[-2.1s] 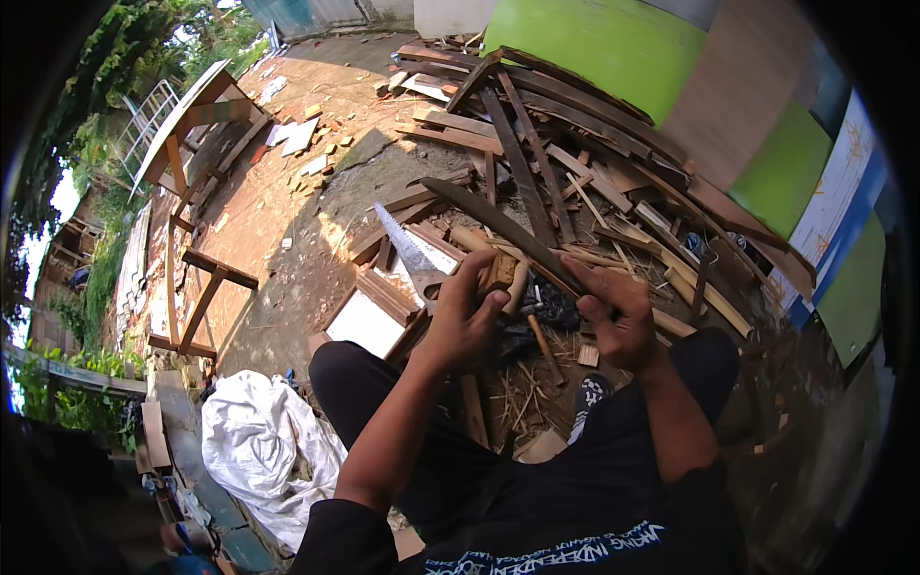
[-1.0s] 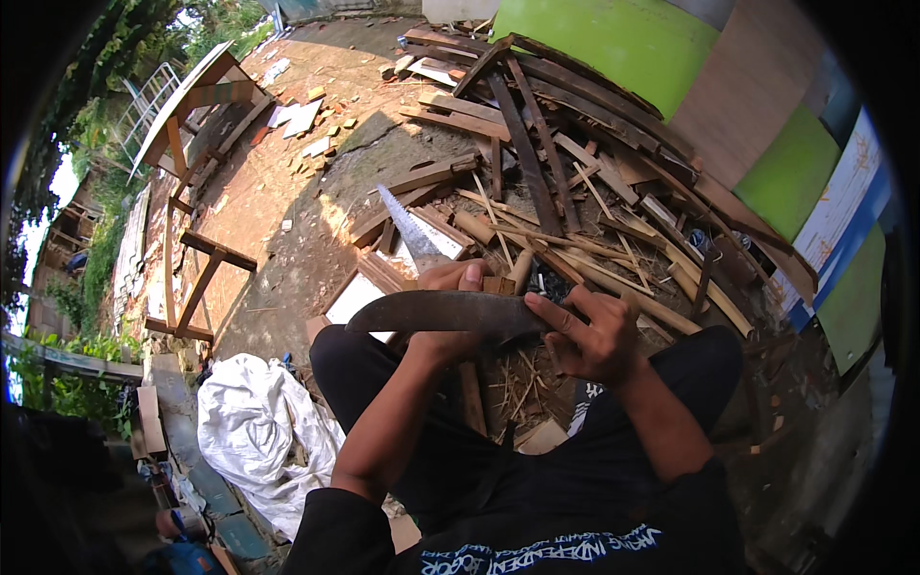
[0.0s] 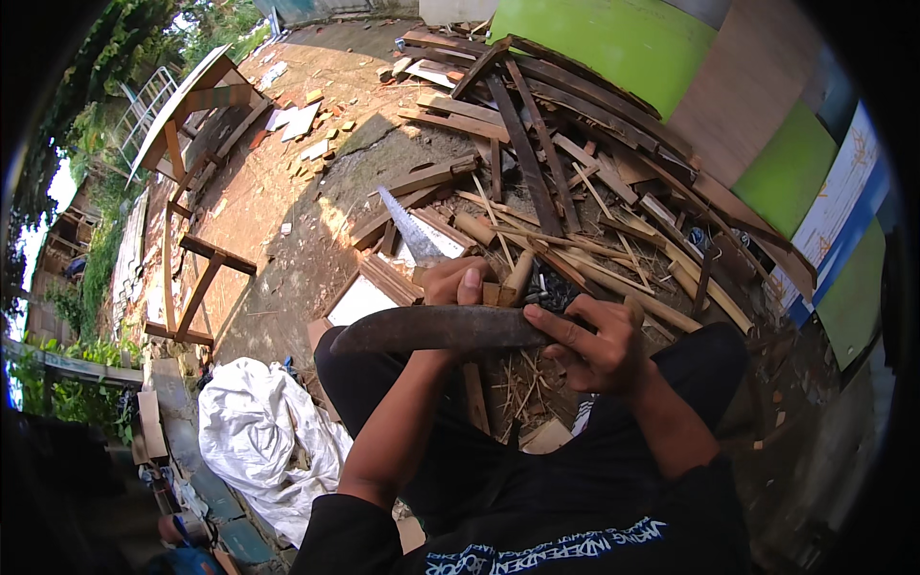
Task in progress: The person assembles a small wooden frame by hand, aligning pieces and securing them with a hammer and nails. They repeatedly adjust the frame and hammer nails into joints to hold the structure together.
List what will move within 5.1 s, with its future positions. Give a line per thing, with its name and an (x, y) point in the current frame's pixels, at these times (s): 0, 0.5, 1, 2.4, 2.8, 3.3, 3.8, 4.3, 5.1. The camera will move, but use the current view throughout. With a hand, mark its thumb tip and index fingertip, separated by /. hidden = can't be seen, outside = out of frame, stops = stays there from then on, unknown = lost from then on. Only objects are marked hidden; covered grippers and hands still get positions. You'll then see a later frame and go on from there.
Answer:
machete: (457, 328) (457, 320) (587, 186) (596, 205) (588, 277) (552, 286) (599, 341) hidden hidden
short wooden stick with carved end: (496, 295) (503, 292) (477, 317) (456, 317) (436, 285) (466, 267) (492, 240) (758, 260) (768, 339)
left hand: (477, 267)/(481, 290) (485, 267)/(489, 287) (454, 283)/(472, 301) (419, 285)/(454, 297) (410, 212)/(426, 219) (409, 213)/(412, 212) (414, 200)/(416, 190) (793, 231)/(782, 187) (783, 340)/(795, 307)
right hand: (542, 349)/(525, 311) (546, 342)/(530, 303) (616, 238)/(614, 205) (611, 231)/(611, 219) (593, 300)/(603, 295) (544, 286)/(547, 285) (530, 291)/(525, 249) (718, 286)/(738, 260) (747, 371)/(766, 364)

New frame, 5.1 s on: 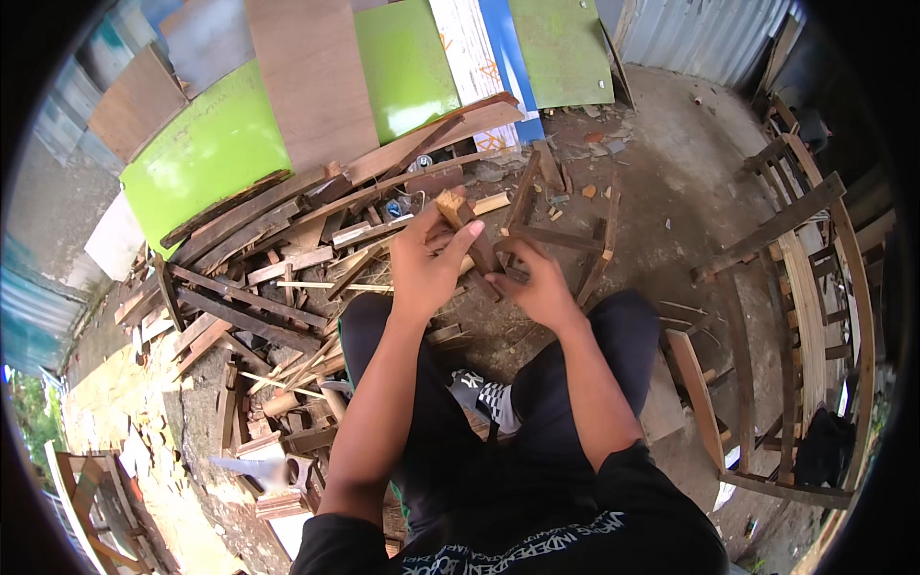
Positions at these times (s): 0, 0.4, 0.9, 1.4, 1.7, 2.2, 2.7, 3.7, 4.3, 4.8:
short wooden stick with carved end: (471, 237) (445, 218) (439, 185) (469, 220) (485, 236) (511, 241) (521, 246) stops
small wooden frame: (563, 230) (563, 230) (563, 230) (551, 226) (549, 220) stops
left hand: (475, 227)/(457, 189) (440, 206)/(412, 167) (450, 175)/(449, 138) (474, 224)/(470, 204) (486, 238)/(488, 219) (508, 245)/(514, 228) (516, 249)/(522, 230) stops
right hand: (496, 269)/(503, 243) (623, 224)/(619, 194) (546, 207)/(544, 196) (526, 249)/(508, 220) (530, 242)/(513, 211) (541, 246)/(526, 217) (547, 250)/(530, 223) (544, 250)/(530, 216) stops

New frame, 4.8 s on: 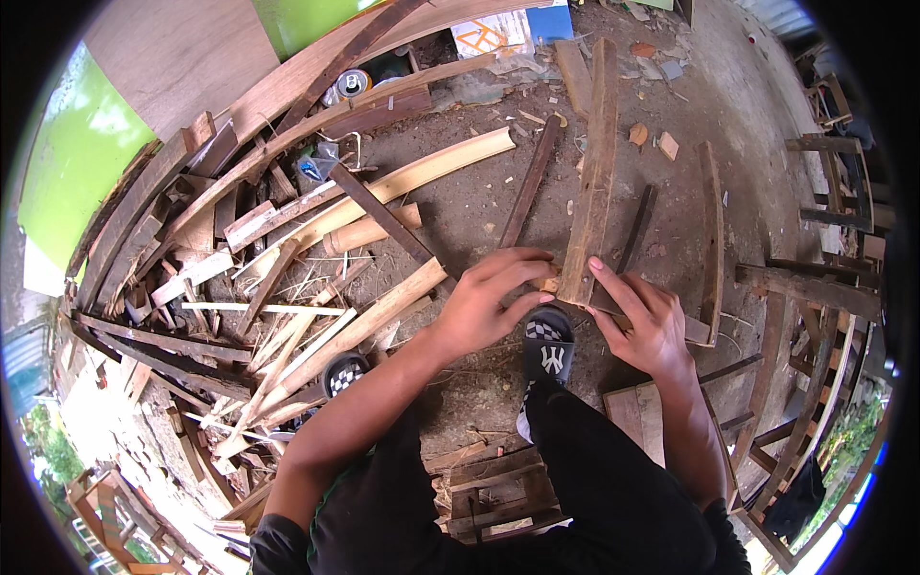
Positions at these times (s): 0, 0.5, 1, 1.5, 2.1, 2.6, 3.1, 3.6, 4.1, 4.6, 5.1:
short wooden stick with carved end: (545, 285) (478, 203) (469, 199) hidden hidden (541, 141) stops
small wooden frame: (612, 230) (617, 231) (621, 230) (698, 252) (749, 304) (663, 280) (683, 260) (628, 232) (631, 227) (634, 234) (636, 233)
left hand: (543, 296)/(548, 272) (484, 219)/(471, 193) (487, 220)/(475, 178) (660, 241)/(750, 234) (758, 277)/(825, 281) (504, 205)/(476, 193) (548, 177)/(529, 171) (570, 193)/(543, 185) (571, 164)/(552, 173) (582, 177)/(567, 176) (608, 182)/(590, 176)
right hand: (596, 310)/(591, 259) (624, 314)/(634, 264) (629, 317)/(639, 266) (675, 336)/(717, 297) (727, 341)/(781, 322) (742, 376)/(786, 357) (742, 338)/(776, 330) (656, 290)/(665, 276) (651, 289)/(656, 277) stops

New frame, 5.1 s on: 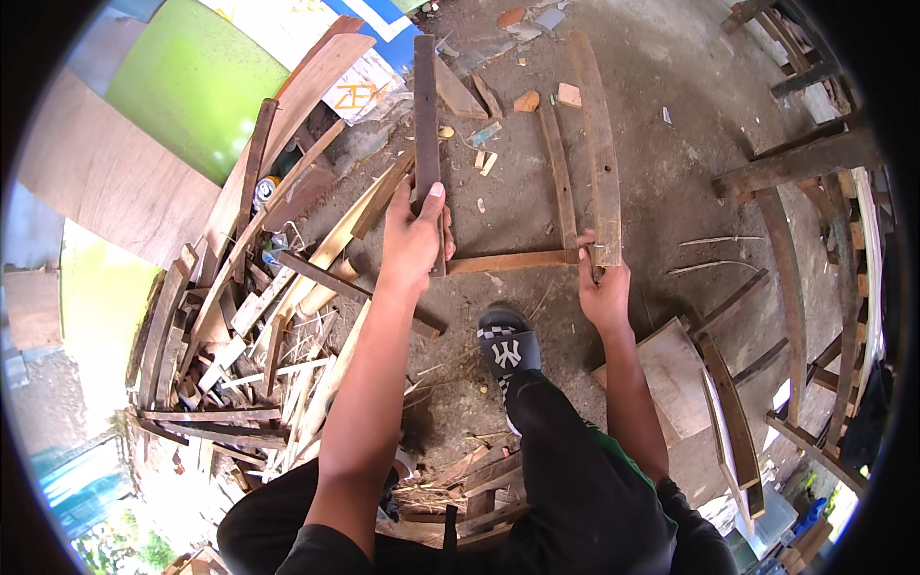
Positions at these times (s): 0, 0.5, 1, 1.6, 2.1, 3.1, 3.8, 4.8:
small wooden frame: (510, 208) (507, 211) (478, 215) stops
claw hammer with wooden handle: hidden hidden hidden hidden hidden (372, 485) (372, 485) (227, 552)
left hand: (438, 183)/(438, 182) (374, 227)/(411, 218) (330, 250)/(359, 230) (189, 311)/(211, 268) unknown
right hand: (585, 252)/(584, 241) (581, 262)/(612, 232) (593, 280)/(653, 237) (637, 259)/(703, 210) unknown

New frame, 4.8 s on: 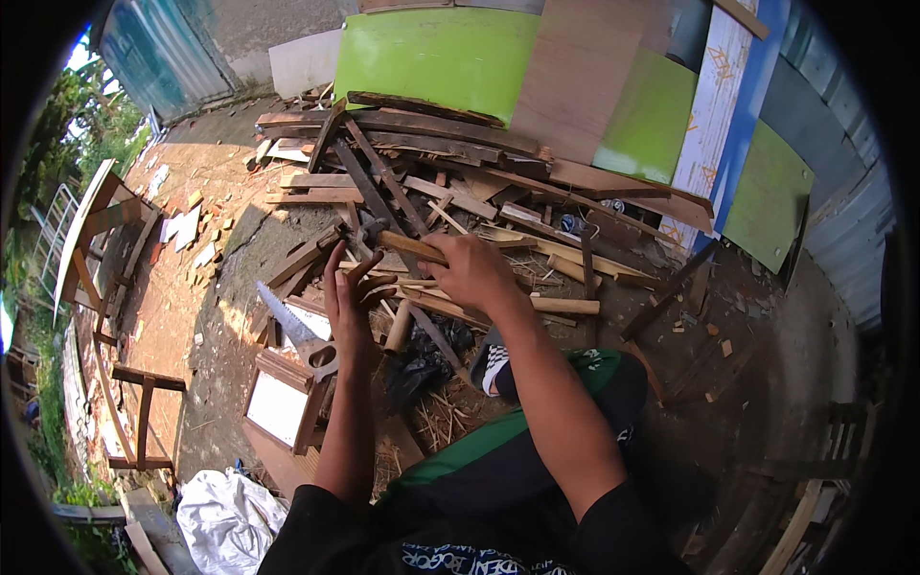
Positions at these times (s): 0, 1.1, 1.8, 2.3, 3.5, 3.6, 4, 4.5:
small wooden frame: (664, 323) (664, 323) (676, 353) stops
claw hammer with wooden handle: (407, 244) (718, 418) (714, 421) (711, 409) (718, 442) (719, 446) (714, 427) (709, 422)
left hand: (336, 269)/(344, 244) (716, 387)/(734, 383) stops
right hand: (426, 268)/(428, 244) (710, 430)/(728, 419) (701, 433)/(721, 416) (702, 427)/(721, 407) (700, 448)/(716, 436) (703, 448)/(719, 436) (707, 441)/(724, 432) (699, 439)/(717, 423)

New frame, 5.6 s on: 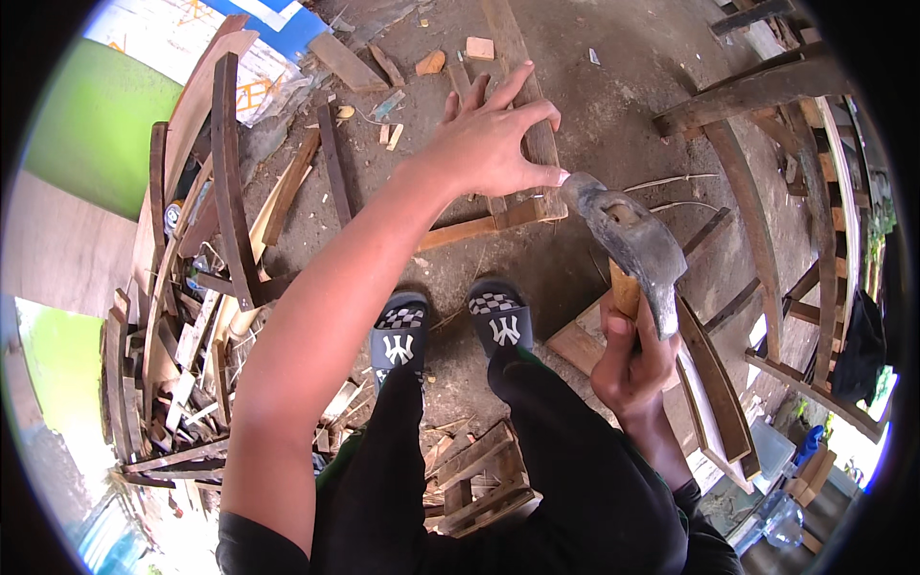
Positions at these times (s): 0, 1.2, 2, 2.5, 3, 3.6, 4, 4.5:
small wooden frame: (417, 196) (417, 195) (401, 201) (402, 194) stops
claw hammer with wooden handle: (627, 273) (651, 277) (603, 264) (550, 252) (531, 281) stops
left hand: (556, 183)/(548, 127) (559, 188)/(551, 131) (174, 162)/(185, 134) (206, 261)/(248, 232) (245, 260)/(261, 250) (258, 254)/(272, 246) (258, 280)/(275, 244) (297, 270)/(298, 257)
right hand: (606, 307)/(611, 253) (624, 310)/(637, 261) (603, 294)/(611, 254) (545, 266)/(554, 265) (578, 207)/(561, 190) (533, 212)/(542, 172) (527, 205)/(553, 153) (525, 199)/(548, 148)

